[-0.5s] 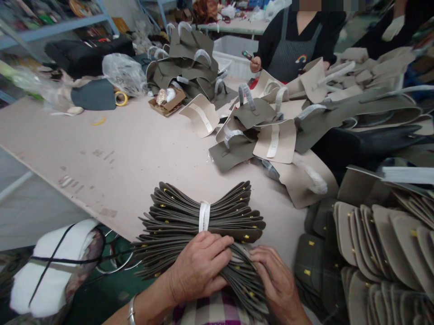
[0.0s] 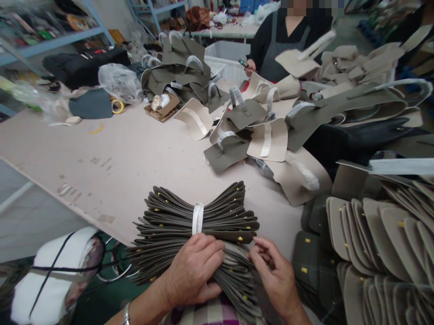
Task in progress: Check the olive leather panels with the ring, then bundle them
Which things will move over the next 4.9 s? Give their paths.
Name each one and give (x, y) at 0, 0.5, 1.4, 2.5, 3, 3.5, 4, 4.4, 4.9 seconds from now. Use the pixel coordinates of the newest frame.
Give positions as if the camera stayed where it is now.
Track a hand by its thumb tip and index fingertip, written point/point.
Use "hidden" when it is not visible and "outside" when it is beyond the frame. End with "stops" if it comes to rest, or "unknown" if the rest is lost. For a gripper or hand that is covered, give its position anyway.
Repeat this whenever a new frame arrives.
left hand: (221, 277)/(225, 261) (220, 279)/(225, 262) (223, 282)/(224, 266) (224, 281)/(232, 253) (227, 283)/(233, 255) (228, 285)/(232, 259) (228, 283)/(232, 255) (230, 285)/(232, 259) (232, 285)/(234, 259)
right hand: (255, 253)/(253, 241) (258, 252)/(261, 235) (252, 247)/(256, 232) (252, 255)/(248, 243) (252, 254)/(243, 251) (253, 255)/(246, 251) (256, 256)/(255, 238) (253, 252)/(254, 231) (255, 254)/(249, 247)

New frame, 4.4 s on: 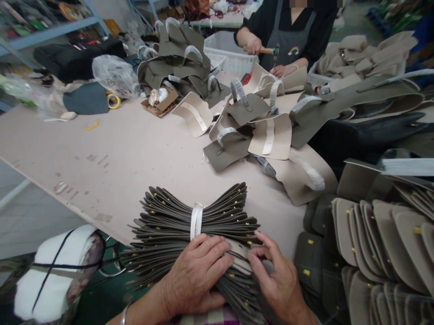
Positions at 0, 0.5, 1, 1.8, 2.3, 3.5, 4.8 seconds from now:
right hand: (254, 255)/(256, 234) (256, 258)/(250, 250) (256, 262)/(257, 246) (259, 251)/(250, 250) (256, 239)/(255, 221) (259, 244)/(258, 248) (254, 232)/(248, 221)

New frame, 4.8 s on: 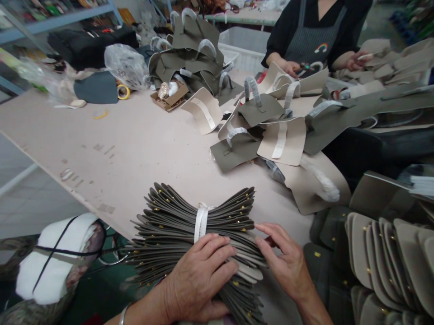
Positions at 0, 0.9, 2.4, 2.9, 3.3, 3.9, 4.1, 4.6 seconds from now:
right hand: (261, 240)/(254, 228) (260, 234)/(261, 210) (248, 248)/(245, 237) (244, 249)/(247, 218) (246, 247)/(249, 217) (244, 246)/(245, 237) stops

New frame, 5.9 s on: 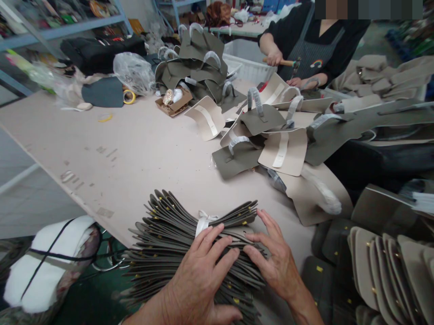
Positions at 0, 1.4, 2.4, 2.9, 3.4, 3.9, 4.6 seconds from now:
left hand: (237, 317)/(240, 253) (240, 317)/(242, 244) (241, 318)/(241, 244) (242, 317)/(242, 243) (241, 316)/(241, 244) (241, 316)/(241, 244) (238, 297)/(241, 244)
right hand: (248, 246)/(246, 240) (255, 225)/(255, 215) (253, 222)/(256, 209) (260, 221)/(263, 206) (256, 219)/(257, 206) (264, 222)/(259, 223) (258, 223)/(266, 204)

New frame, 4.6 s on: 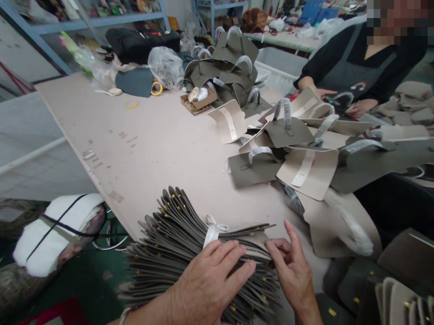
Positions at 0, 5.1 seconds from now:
tied bundle of olive leather panels: (200, 262) (259, 255)
left hand: outside/(253, 266) (241, 238)/(248, 235)
right hand: (272, 245)/(282, 225) outside/(338, 306)

